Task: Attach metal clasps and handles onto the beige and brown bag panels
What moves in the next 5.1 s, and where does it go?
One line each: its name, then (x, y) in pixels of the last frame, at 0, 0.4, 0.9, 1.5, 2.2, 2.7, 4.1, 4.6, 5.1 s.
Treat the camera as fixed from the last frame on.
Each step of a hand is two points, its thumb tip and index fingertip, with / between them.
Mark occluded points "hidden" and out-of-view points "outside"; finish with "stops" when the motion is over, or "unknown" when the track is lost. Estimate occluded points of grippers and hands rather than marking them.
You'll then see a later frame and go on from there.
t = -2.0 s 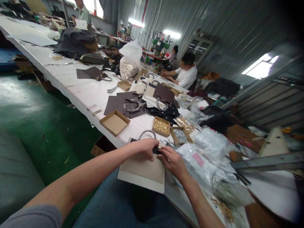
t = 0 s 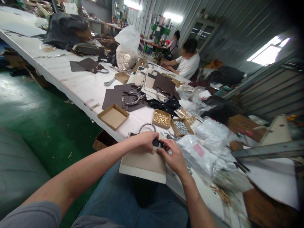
left hand: (154, 153)/(158, 141) (153, 154)/(158, 141) (153, 153)/(157, 141) (153, 153)/(158, 141) (153, 154)/(157, 142) (153, 154)/(158, 141) (154, 155)/(157, 142) (158, 154)/(158, 142) (158, 145)/(157, 141)

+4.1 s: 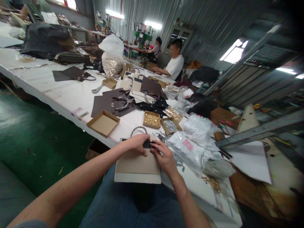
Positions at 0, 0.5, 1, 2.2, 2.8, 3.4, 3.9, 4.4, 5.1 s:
flat dark metal tool: (155, 146) (156, 147) (156, 146) (161, 146) (161, 146) (166, 146) (156, 144) (152, 143) (159, 152)
left hand: (147, 156)/(148, 143) (150, 155)/(149, 143) (150, 146)/(148, 142) (152, 148)/(149, 143) (150, 149)/(148, 143) (149, 149)/(148, 143) (149, 147)/(147, 142) (149, 146)/(148, 142) (147, 148)/(148, 142)
right hand: (153, 149)/(150, 144) (153, 149)/(150, 144) (154, 150)/(150, 143) (156, 145)/(156, 139) (163, 140)/(162, 138) (170, 133)/(169, 148) (155, 131)/(156, 145) (150, 131)/(153, 143) (164, 143)/(161, 155)

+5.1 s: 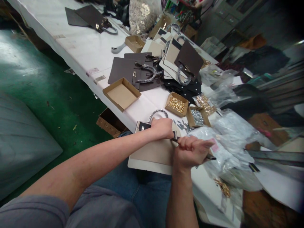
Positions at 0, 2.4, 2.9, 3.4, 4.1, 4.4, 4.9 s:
beige bag panel with handle: (152, 150) (159, 153) (159, 153) (163, 157) (163, 158) (163, 159) (166, 160)
flat dark metal tool: (192, 149) (196, 135) (198, 137) (207, 146) (200, 140) (203, 140) (192, 134)
left hand: (169, 136)/(170, 130) (175, 138)/(173, 133) (176, 136)/(174, 131) (177, 138)/(175, 134) (176, 138)/(176, 136) (178, 139)/(177, 137) (179, 140)/(178, 138)
right hand: (211, 143)/(192, 152) (200, 117)/(200, 131) (203, 120)/(198, 133) (222, 130)/(210, 146) (209, 121)/(201, 136) (208, 121)/(202, 136) (190, 107)/(195, 119)

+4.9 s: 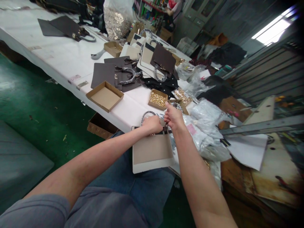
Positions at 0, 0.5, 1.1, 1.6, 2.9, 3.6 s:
flat dark metal tool: (170, 122) (171, 122) (179, 127) (191, 134) (183, 133) (181, 129)
right hand: (164, 99)/(170, 109) (166, 102)/(171, 113) (183, 111)/(180, 126) (200, 119)/(192, 133) (188, 120)/(183, 135) (188, 113)/(182, 127)

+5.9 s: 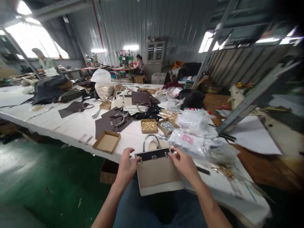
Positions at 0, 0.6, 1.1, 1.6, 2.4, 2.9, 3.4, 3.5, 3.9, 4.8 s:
beige bag panel with handle: (158, 171) (158, 170) (153, 166) (155, 159) (154, 155) (159, 156) (155, 155) stops
beige strap: hidden hidden hidden hidden hidden (169, 202) (204, 205) (203, 203) (197, 199) (172, 209)
left hand: (137, 156)/(136, 150) (133, 169)/(132, 165) (138, 164)/(138, 158) (144, 152)/(143, 143) (131, 161)/(131, 160) (159, 168)/(162, 159) (182, 182)/(181, 180) (187, 188)/(186, 188) (188, 198)/(192, 193) (182, 187)/(181, 188)
right hand: (171, 152)/(171, 149) (171, 155)/(173, 151) (168, 152)/(169, 150) (170, 149)/(171, 146) (171, 181)/(173, 183) (180, 187)/(176, 188) (241, 197)/(228, 183) (239, 195)/(227, 182) (230, 194)/(217, 190) (186, 193)/(179, 177)

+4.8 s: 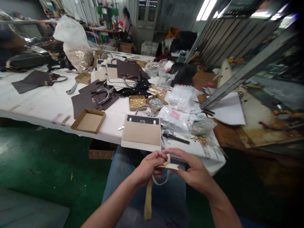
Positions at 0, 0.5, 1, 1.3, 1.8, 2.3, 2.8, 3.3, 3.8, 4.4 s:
beige bag panel with handle: (142, 132) (142, 132) (145, 133) (151, 133) (148, 137) (146, 139) stops
beige strap: (158, 179) (159, 167) (141, 153) (143, 156) (145, 155) (144, 152) (144, 147) stops
left hand: (168, 160)/(166, 160) (155, 147)/(158, 144) (139, 129)/(139, 135) (141, 133)/(141, 139) (138, 130)/(138, 135) (140, 131)/(139, 137) (139, 126)/(137, 130) stops
right hand: (171, 164)/(166, 151) (155, 147)/(156, 137) (154, 130)/(161, 121) (162, 124)/(163, 118) (159, 125)/(159, 121) (146, 128)/(147, 129) (146, 122)/(147, 117) (146, 123)/(146, 120) (144, 123)/(145, 124) (142, 126)/(143, 126)

